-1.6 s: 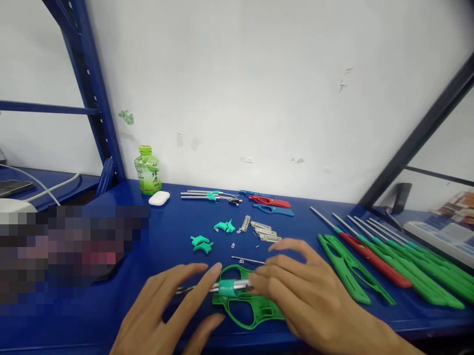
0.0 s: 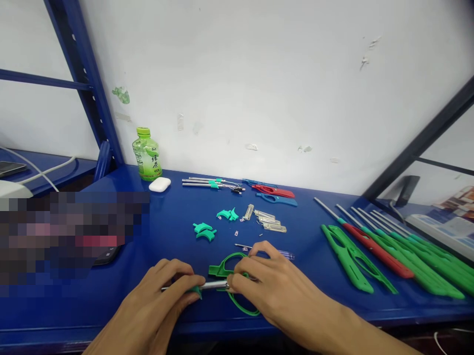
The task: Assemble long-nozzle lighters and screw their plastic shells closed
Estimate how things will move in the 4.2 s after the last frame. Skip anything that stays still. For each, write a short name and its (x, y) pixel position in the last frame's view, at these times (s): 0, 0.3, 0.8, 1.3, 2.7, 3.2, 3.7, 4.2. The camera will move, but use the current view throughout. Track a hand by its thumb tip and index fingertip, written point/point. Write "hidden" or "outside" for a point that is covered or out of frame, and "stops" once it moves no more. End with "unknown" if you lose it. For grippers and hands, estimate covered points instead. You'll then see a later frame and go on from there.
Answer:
metal lighter nozzle with teal collar and wires: (205, 286) (203, 288) (190, 292) (191, 290) (191, 289) (191, 289) (193, 286) (201, 284)
left hand: (199, 290)/(209, 278) (189, 293)/(205, 281) (200, 294)/(222, 290) (209, 290)/(220, 293) (207, 297)/(221, 289) (204, 298)/(219, 290) (209, 296)/(223, 283) unknown
right hand: (242, 278)/(234, 293) (240, 285)/(226, 289) (237, 294)/(225, 289) (282, 286)/(274, 282) (283, 302)/(275, 304) (281, 304)/(272, 304) (294, 287)/(285, 288) (276, 232)/(268, 231)

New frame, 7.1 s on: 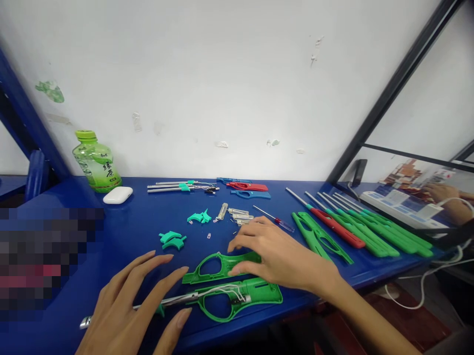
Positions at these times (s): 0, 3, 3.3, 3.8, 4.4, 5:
empty green shell half: (225, 266) (257, 253) stops
clear lighter fuel tank: (244, 222) (241, 218) (233, 262) (217, 285) (208, 294) (192, 301)
right hand: (227, 275)/(228, 255) (248, 221)/(247, 222) (232, 265)/(225, 258) (215, 292)/(205, 287) (208, 304)/(195, 294) (200, 317)/(189, 296)

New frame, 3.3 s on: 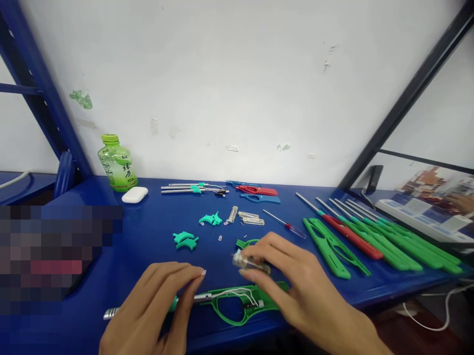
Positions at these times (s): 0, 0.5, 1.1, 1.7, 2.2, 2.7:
clear lighter fuel tank: (252, 263) (238, 284) (231, 293) (215, 299) (257, 259) (278, 266)
left hand: (188, 276)/(201, 276) (183, 293)/(208, 276) (187, 285)/(206, 283) (176, 285)/(198, 290) (190, 283)/(208, 280) (216, 293)/(232, 284)
right hand: (246, 267)/(239, 259) (230, 293)/(220, 287) (225, 304)/(211, 293) (217, 316)/(204, 295) (253, 270)/(241, 257) (270, 280)/(265, 267)

